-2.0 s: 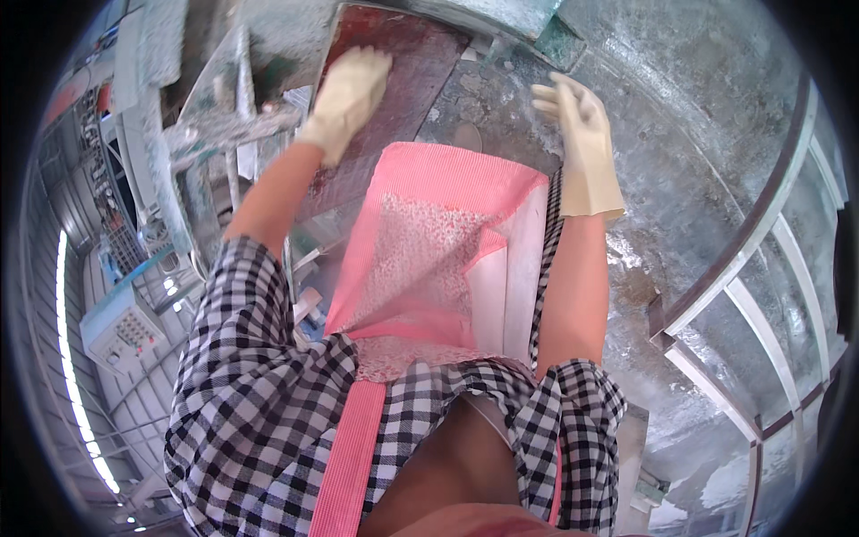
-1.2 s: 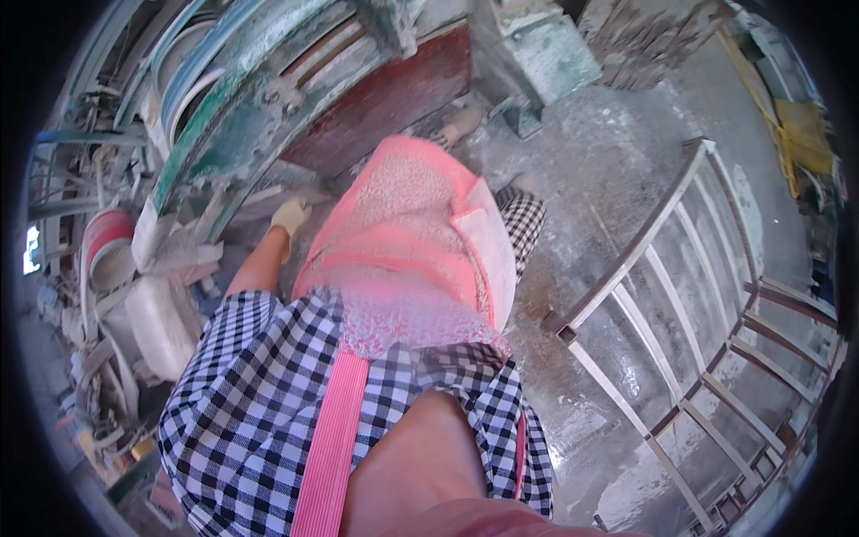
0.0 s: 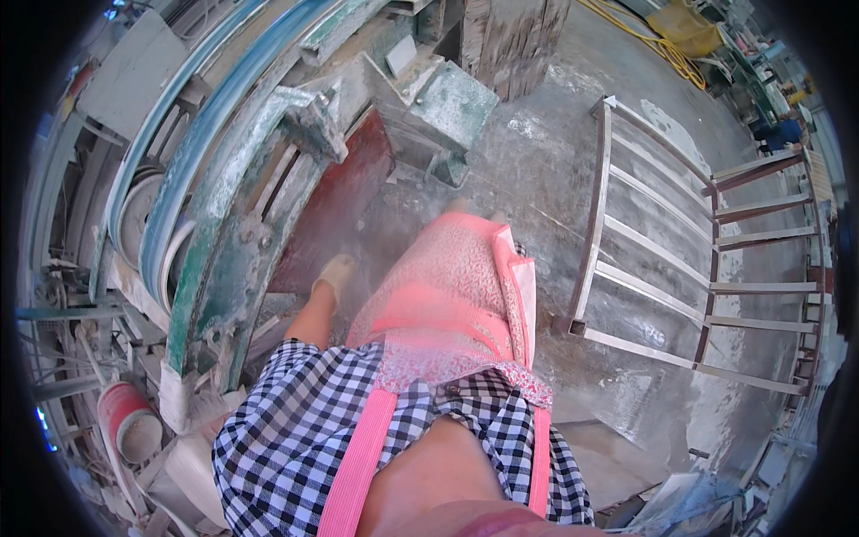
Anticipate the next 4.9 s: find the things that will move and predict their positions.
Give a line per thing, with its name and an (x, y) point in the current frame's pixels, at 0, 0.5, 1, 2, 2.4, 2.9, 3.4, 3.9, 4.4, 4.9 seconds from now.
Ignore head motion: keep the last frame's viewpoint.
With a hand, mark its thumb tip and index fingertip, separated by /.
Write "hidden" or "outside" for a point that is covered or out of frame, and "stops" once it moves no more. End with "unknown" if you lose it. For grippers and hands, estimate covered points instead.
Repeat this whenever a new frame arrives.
white rectangular slab: (400, 55) (400, 55) (387, 60) (452, 113) (519, 170) (574, 256) (570, 316) (568, 316) (560, 317) (559, 318)
left hand: (352, 262)/(352, 261) (397, 87)/(396, 89) (381, 69)/(368, 66) (436, 108)/(433, 115) (511, 145)/(507, 150) (570, 212)/(564, 211) (501, 186)/(496, 189) (508, 193)/(504, 197) (498, 196)/(496, 200) (498, 195)/(493, 201)
right hand: (488, 386)/(485, 389) (509, 349)/(504, 354) (508, 340)/(502, 348) (593, 210)/(586, 205) (540, 174)/(536, 172) (591, 264)/(586, 263) (577, 320)/(577, 322) (577, 318)/(576, 323) (566, 323)/(565, 328) (567, 324)/(566, 331)

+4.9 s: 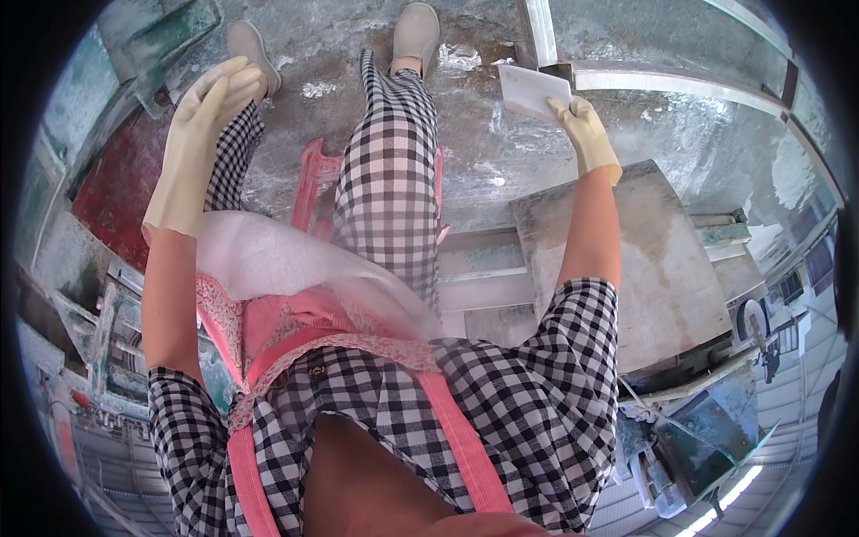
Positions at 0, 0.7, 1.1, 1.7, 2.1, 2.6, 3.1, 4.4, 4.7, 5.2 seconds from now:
white rectangular slab: (534, 91) (527, 92) (523, 93) (526, 91) (518, 99) (529, 48) outside (517, 106) (522, 88) (506, 99)
left hand: (224, 74)/(243, 64) (219, 88)/(238, 77) (229, 77)/(246, 67) (235, 79)/(253, 70) (226, 84)/(244, 75) (225, 49)/(253, 35) outside outside outside (309, 2)/(320, 5)
right hand: (552, 101)/(556, 105) (542, 98)/(547, 101) (540, 96)/(544, 99) (546, 88)/(552, 92) (535, 103)/(543, 111) (549, 52)/(562, 66) outside (535, 108)/(544, 117) (539, 97)/(546, 105) (523, 99)/(533, 104)

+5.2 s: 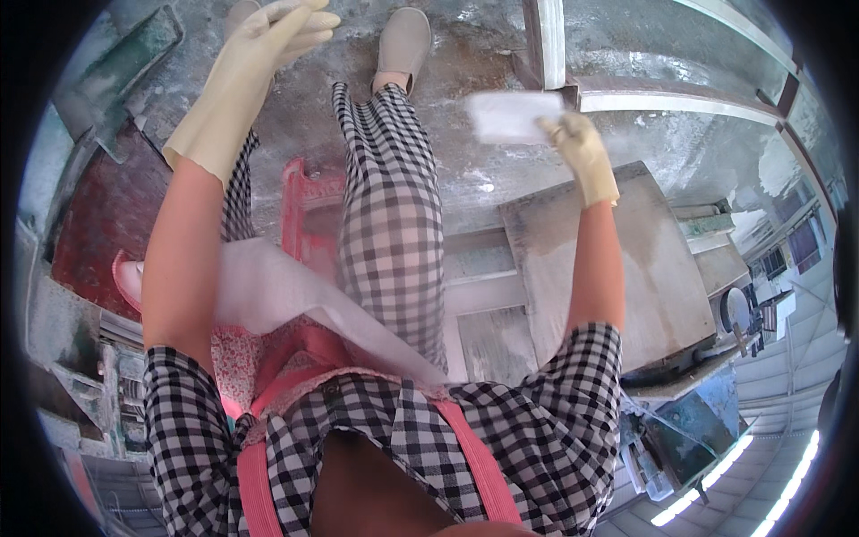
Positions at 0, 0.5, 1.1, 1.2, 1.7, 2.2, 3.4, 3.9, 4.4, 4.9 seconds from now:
white rectangular slab: (517, 117) (575, 139) (574, 115) (581, 113) (572, 106) (566, 117) (569, 111) stops
left hand: (306, 7)/(318, 8) (299, 29)/(308, 23) (294, 29)/(300, 28) (292, 32)/(298, 29) (290, 32)/(294, 30) (299, 37)/(301, 34) (314, 36)/(314, 34) (319, 35)/(320, 33) stops
right hand: (536, 120)/(545, 124) (571, 129)/(566, 131) (567, 112)/(557, 107) (576, 110)/(564, 104) (569, 106)/(559, 106) (568, 120)/(557, 117) (553, 102)/(545, 86) (554, 101)/(541, 89) (565, 111)/(548, 114) (539, 114)/(565, 118)

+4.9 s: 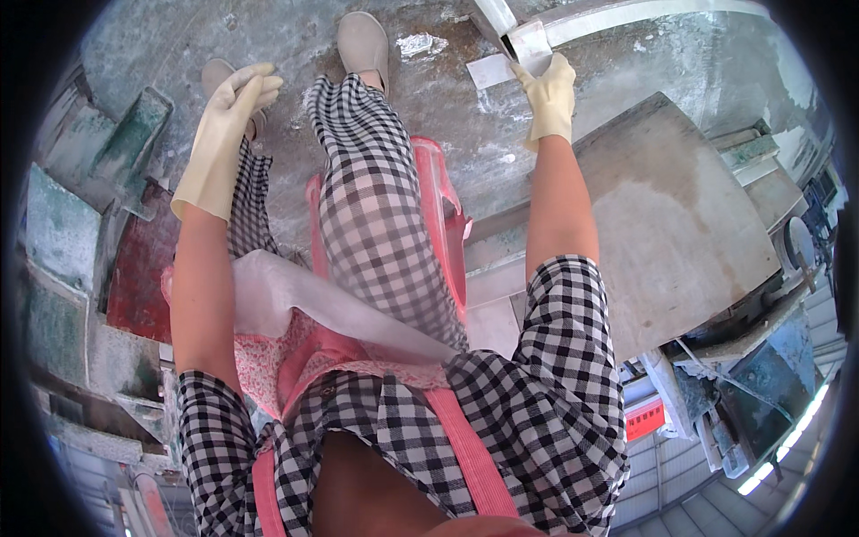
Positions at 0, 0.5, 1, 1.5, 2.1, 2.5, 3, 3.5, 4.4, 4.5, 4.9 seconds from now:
red plastic stool: (439, 219) (439, 219) (439, 219) (439, 219) (439, 219) (454, 243) (453, 230) (452, 220) (438, 219) stops
left hand: (258, 77)/(266, 70) (259, 75)/(268, 69) (261, 71)/(269, 66) (264, 73)/(270, 68) (234, 81)/(244, 74) (143, 170)/(150, 145) (221, 288)/(228, 288) (206, 295)/(204, 275) (228, 164)/(228, 151) (229, 169)/(230, 156) (231, 184)/(230, 176)
right hand: (513, 69)/(545, 65) (519, 76)/(549, 71) (524, 69)/(551, 62) (514, 69)/(546, 60) (532, 81)/(568, 73) (445, 171)/(448, 172) (456, 181)/(452, 170) (463, 182)/(457, 182) (547, 64)/(535, 61) (546, 61)/(532, 58) (548, 57)/(535, 51)

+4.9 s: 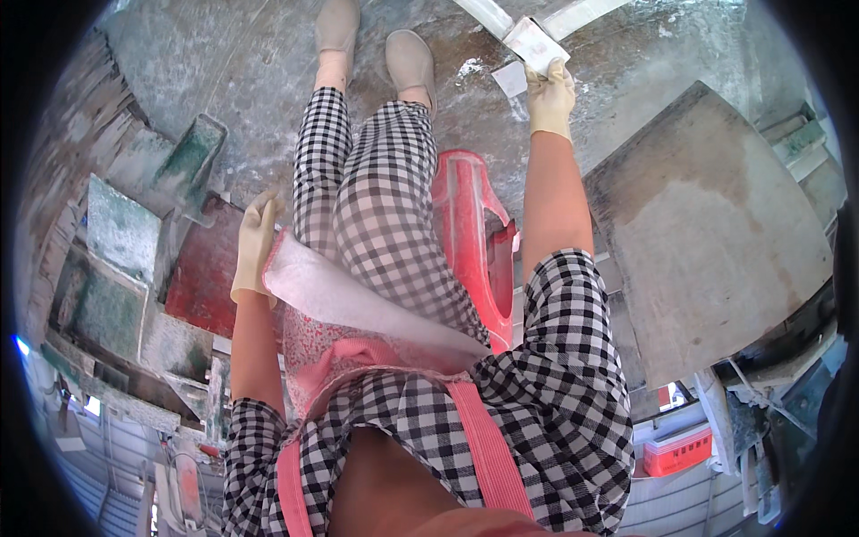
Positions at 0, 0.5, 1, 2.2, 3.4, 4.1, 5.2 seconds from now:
small white slab piece: (510, 79) (510, 79) (510, 79) hidden (159, 270) (106, 252) hidden
left hand: (272, 203)/(274, 196) (276, 206)/(281, 196) (285, 201)/(290, 190) (266, 221)/(269, 211) (157, 276)/(160, 258) (214, 254)/(216, 247) (72, 322)/(72, 268)
right hand: (558, 57)/(546, 53) (558, 55)/(548, 59) (563, 53)/(551, 53) (515, 115)/(516, 115) (437, 259)/(450, 239) (444, 271)/(468, 249) (670, 289)/(649, 237)

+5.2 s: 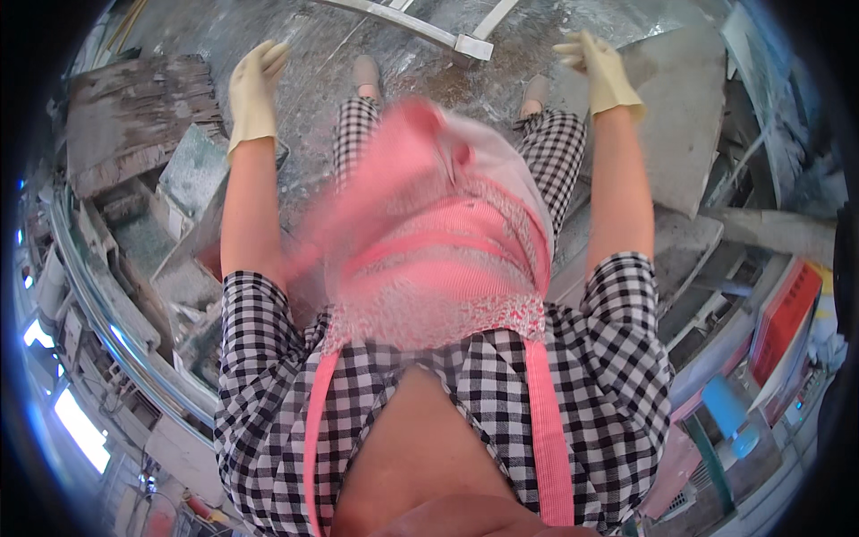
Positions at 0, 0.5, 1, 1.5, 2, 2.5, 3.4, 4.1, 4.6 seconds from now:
white rectangular slab: (472, 47) (477, 60) (478, 58) (478, 66) (481, 66) (480, 66) (481, 71) stops
left hand: (260, 50)/(275, 44) (432, 61)/(435, 65) (441, 48)/(445, 53) (445, 48)/(449, 55) (451, 50)/(456, 57) stops
right hand: (582, 34)/(569, 37) (488, 68)/(492, 72) (486, 69)/(482, 68) (485, 80)/(485, 88) (488, 74)/(488, 80) (488, 72)/(486, 78) (490, 75)/(491, 83) (493, 81)/(488, 86) (496, 80)/(491, 83)

